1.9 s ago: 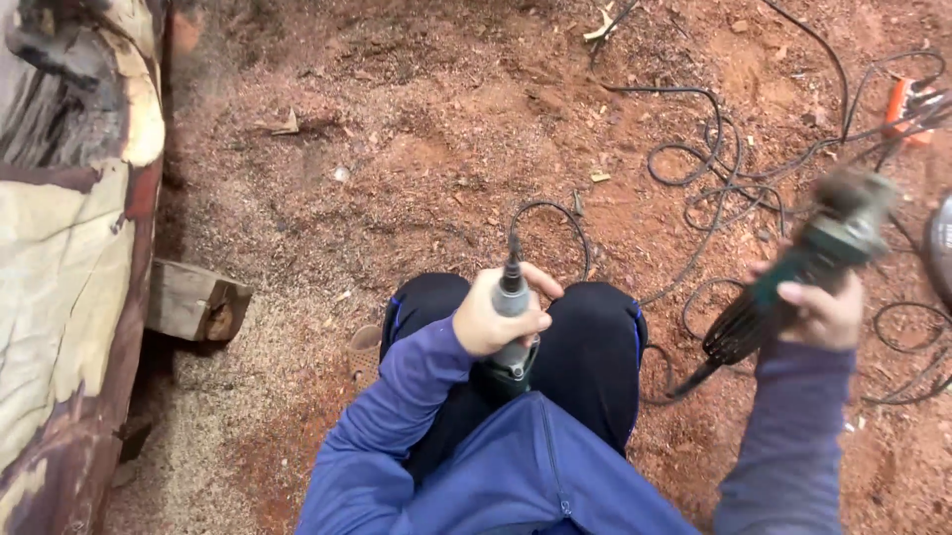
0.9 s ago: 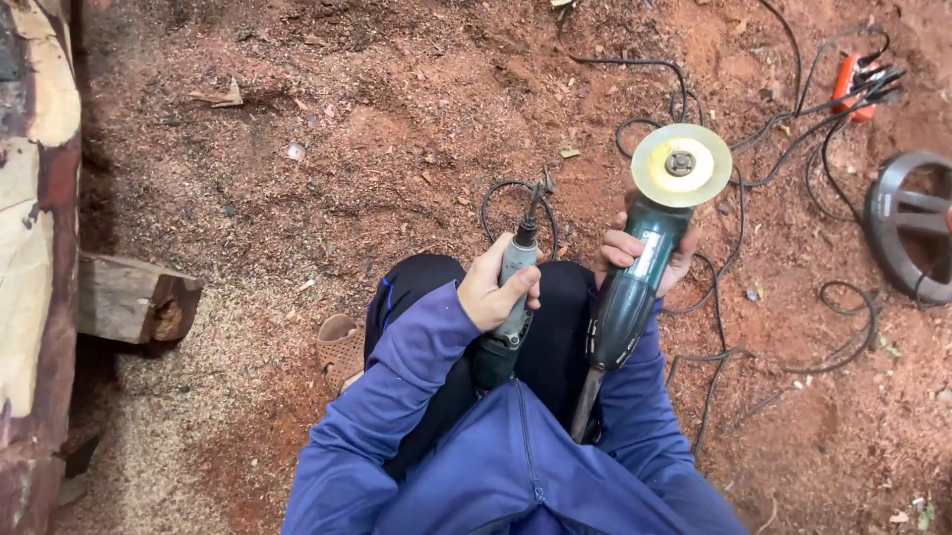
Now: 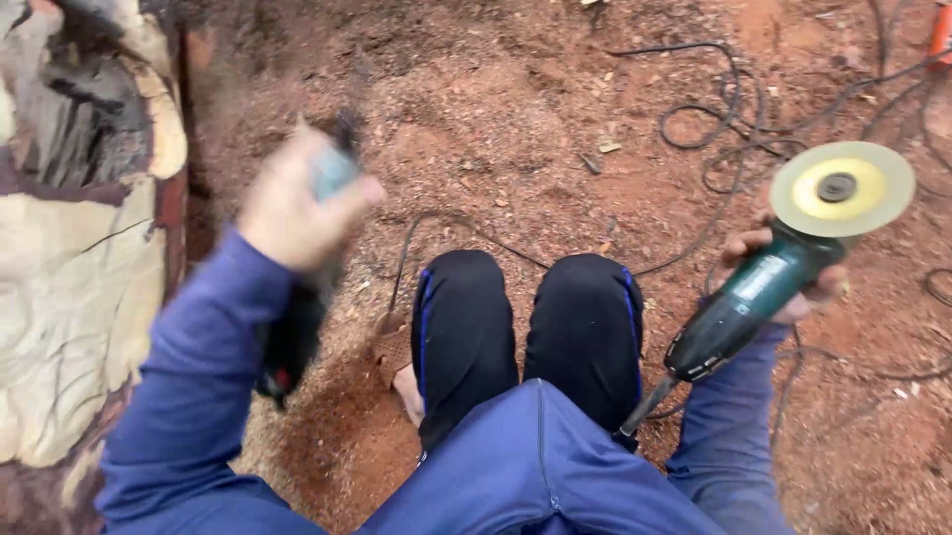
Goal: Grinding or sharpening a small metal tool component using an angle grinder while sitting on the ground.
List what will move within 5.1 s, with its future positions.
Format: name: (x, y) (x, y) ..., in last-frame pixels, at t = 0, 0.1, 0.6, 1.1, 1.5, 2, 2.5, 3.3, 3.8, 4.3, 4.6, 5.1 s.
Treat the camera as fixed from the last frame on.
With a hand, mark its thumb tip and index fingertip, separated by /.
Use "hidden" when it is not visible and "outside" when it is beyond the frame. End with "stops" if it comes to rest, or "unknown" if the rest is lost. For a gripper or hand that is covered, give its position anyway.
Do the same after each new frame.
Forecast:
grey and green die grinder with bit: (312, 253) (388, 323) (485, 331) (294, 69) (484, 267) (497, 278) (533, 303) (543, 292) (535, 283) (515, 270) (529, 292) (533, 289)
green angle grinder with disc: (773, 275) (784, 273) (842, 261) (840, 259) (810, 250) (801, 261) (770, 267) (797, 266) (809, 262) (807, 264) (795, 265) (684, 236)
left hand: (377, 192)/(351, 171) (436, 270)/(428, 241) (523, 309)/(538, 253) outside (502, 226)/(493, 197) (532, 261)/(519, 238) (566, 304)/(563, 281) (576, 291)/(569, 278) (566, 282)/(548, 243) (511, 495)/(549, 520) (533, 253)/(534, 229) (544, 253)/(550, 240)
right hand: (834, 276)/(771, 200) (848, 273)/(794, 184) (930, 264)/(887, 164) (912, 266)/(879, 162) (879, 260)/(856, 157) (872, 269)/(836, 170) (835, 267)/(761, 194) (873, 266)/(823, 172) (892, 260)/(838, 155) (895, 263)/(844, 154) (814, 262)/(812, 182) (660, 280)/(709, 215)

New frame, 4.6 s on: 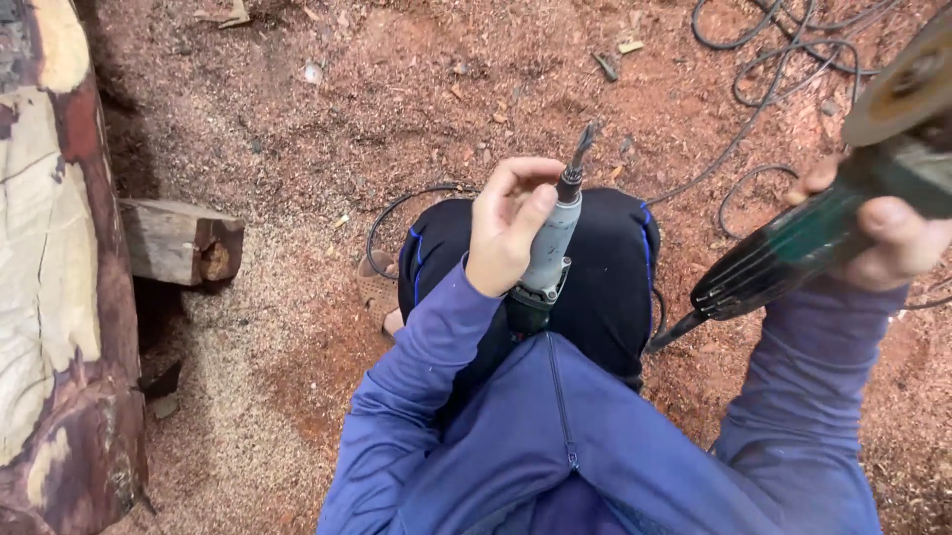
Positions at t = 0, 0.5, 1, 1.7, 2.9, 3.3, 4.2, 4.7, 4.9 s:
green angle grinder with disc: (840, 215) (754, 187) (686, 189) (692, 178) (717, 181) (702, 230) (719, 252) (718, 249) (716, 236)
left hand: (551, 199)/(551, 168) (560, 198)/(568, 181) (562, 208)/(563, 187) (565, 216)/(566, 197) (571, 235)/(570, 215) (571, 240)/(571, 218) (571, 248)/(572, 226) stops
right hand: (867, 213)/(882, 117) (700, 235)/(818, 167) (654, 236)/(724, 172) (655, 232)/(731, 157) (684, 241)/(763, 157) (682, 278)/(736, 214) (701, 296)/(747, 251) (702, 298)/(746, 248) (698, 283)/(756, 215)

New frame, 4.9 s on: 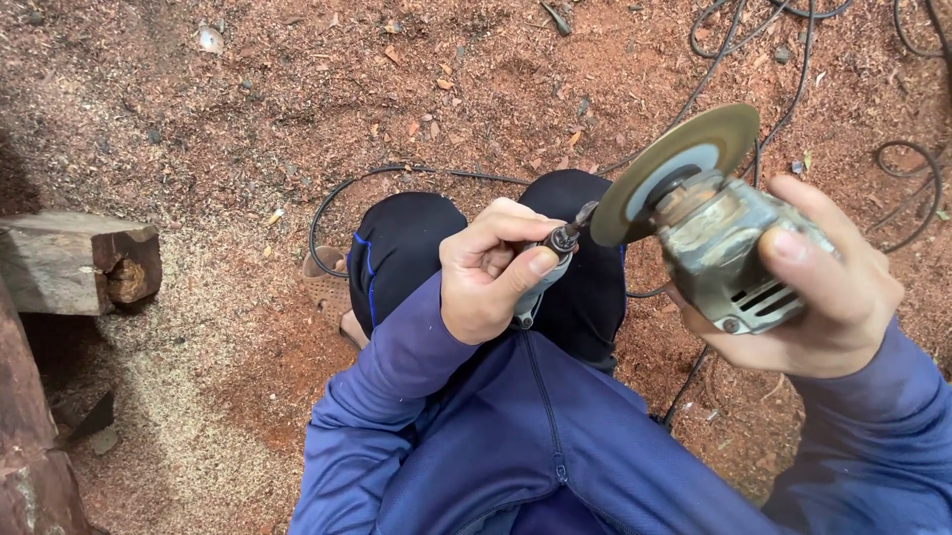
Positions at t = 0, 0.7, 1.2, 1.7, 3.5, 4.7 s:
green angle grinder with disc: (718, 241) (711, 267) (725, 257) (754, 259) (767, 272) (741, 265)
right hand: (691, 284)/(780, 230) (698, 330)/(742, 280) (700, 300)/(773, 253) (710, 287)/(808, 264) (741, 313)/(806, 289) (739, 322)/(777, 257)

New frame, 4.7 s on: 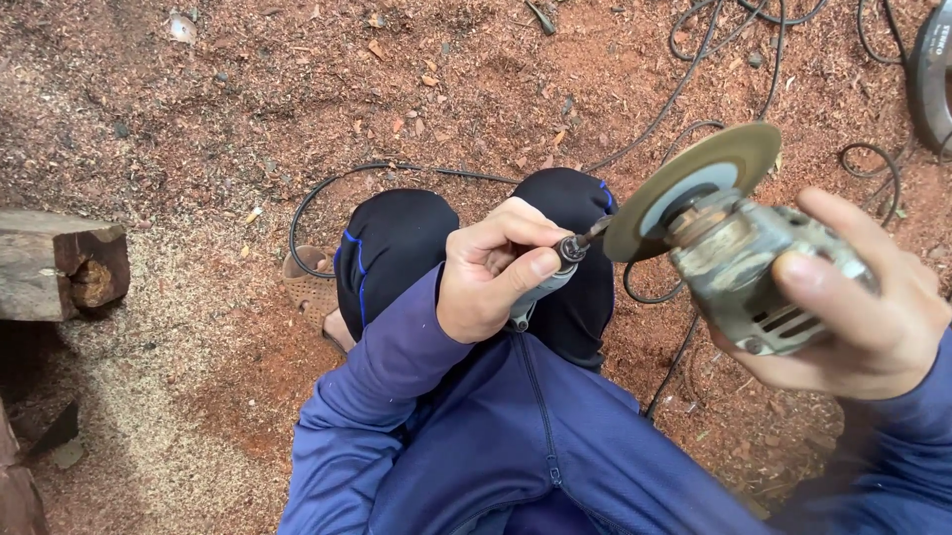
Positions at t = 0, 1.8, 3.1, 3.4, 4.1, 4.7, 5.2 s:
grey and green die grinder with bit: (544, 285) (539, 282) (535, 261) (542, 260) (535, 260) stops
green angle grinder with disc: (741, 260) (780, 270) (885, 195) (823, 234) (687, 221) stops
left hand: (555, 263)/(562, 247) (547, 259)/(562, 244) (563, 265)/(556, 240) (559, 255)/(550, 233) (542, 230)/(544, 212) stops
right hand: (733, 315)/(782, 252) (756, 307)/(817, 284) (889, 197)/(855, 182) (757, 263)/(906, 256) (661, 265)/(715, 226) (664, 266)/(724, 224) (662, 277)/(720, 239)

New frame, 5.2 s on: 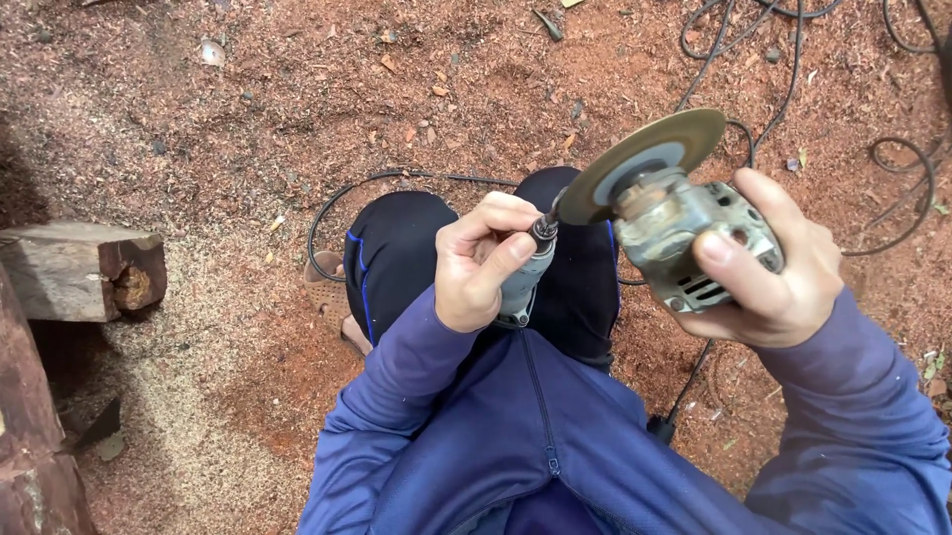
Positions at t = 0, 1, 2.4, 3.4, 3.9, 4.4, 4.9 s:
green angle grinder with disc: (678, 229) (679, 231) (689, 235) (719, 229) (724, 215) (703, 255) (705, 259)
right hand: (661, 284)/(706, 243) (657, 288)/(705, 247) (668, 287)/(716, 246) (690, 274)/(755, 229) (693, 268)/(766, 212) (693, 305)/(728, 259) (694, 312)/(730, 266)

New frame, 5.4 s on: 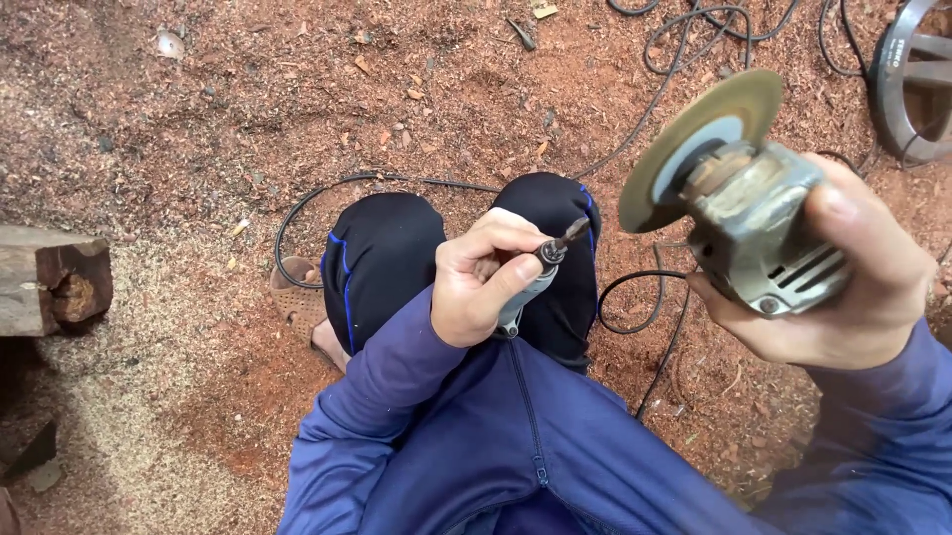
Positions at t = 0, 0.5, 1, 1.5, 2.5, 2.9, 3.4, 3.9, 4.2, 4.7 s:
green angle grinder with disc: (751, 215) (727, 250) (688, 258) (739, 225) (706, 269) (761, 212) (706, 265) (723, 264) (702, 268) (702, 269)
right hand: (707, 282)/(820, 203) (701, 273)/(763, 261) (691, 304)/(701, 283) (701, 275)/(791, 218) (720, 333)/(735, 278) (725, 291)/(812, 201) (724, 331)/(727, 277) (731, 322)/(750, 278) (715, 333)/(720, 289) (719, 335)/(723, 295)

